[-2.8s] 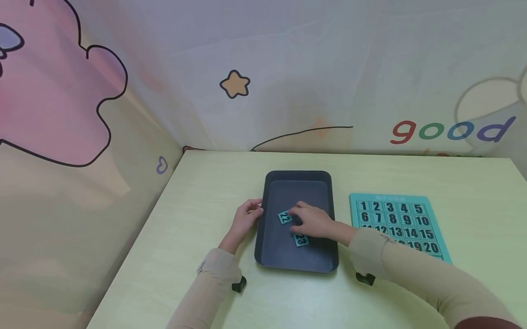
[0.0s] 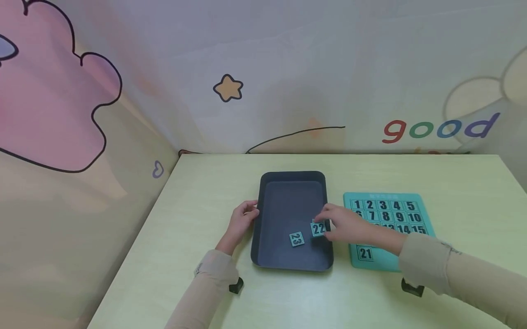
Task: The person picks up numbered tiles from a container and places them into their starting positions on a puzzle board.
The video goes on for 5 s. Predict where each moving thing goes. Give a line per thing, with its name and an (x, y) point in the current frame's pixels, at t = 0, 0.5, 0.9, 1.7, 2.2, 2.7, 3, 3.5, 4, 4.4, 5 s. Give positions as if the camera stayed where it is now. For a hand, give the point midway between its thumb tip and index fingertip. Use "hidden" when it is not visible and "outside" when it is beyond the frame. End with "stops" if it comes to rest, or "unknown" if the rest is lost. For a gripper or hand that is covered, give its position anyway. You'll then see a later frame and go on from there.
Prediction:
teal number 22 tile: (318, 229) (355, 234) (375, 246) (380, 253) (380, 254) hidden hidden hidden hidden hidden hidden
teal number 23 tile: (296, 239) (296, 239) (296, 239) (296, 239) (296, 239) (296, 239) (296, 239) (296, 239) (295, 239) (292, 237) (309, 229)
right hand: (318, 225) (352, 229) (370, 240) (375, 249) (364, 243) (333, 230) (316, 231) (300, 237) (294, 237) (292, 232) (309, 225)

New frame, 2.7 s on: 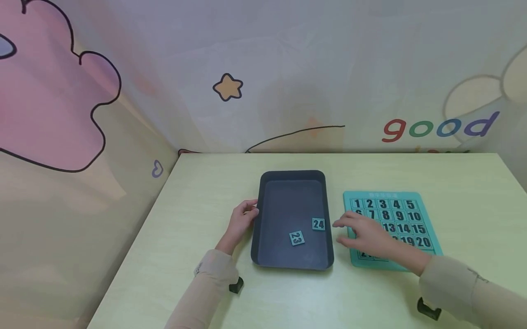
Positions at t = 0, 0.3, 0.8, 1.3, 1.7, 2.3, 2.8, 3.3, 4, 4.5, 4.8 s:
teal number 23 tile: (296, 238) (296, 238) (296, 238) (295, 238) (292, 237) (309, 228) (348, 225) (385, 232) (398, 250) (396, 254) (395, 254)
right hand: (333, 229) (316, 230) (300, 237) (294, 236) (292, 231) (309, 224) (344, 221) (379, 228) (391, 245) (389, 249) (384, 242)

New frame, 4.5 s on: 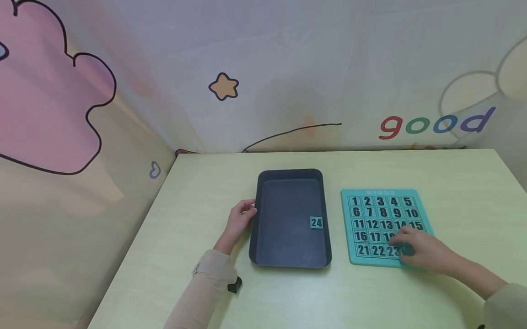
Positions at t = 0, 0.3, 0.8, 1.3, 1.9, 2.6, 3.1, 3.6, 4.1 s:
teal number 24 tile: (316, 222) (316, 222) (316, 222) (316, 222) (316, 222) (322, 218) (357, 221) (384, 231) (407, 246)
right hand: (387, 246) (382, 240) (351, 215) (317, 219) (314, 218) (322, 215) (352, 218) (378, 226) (398, 241)

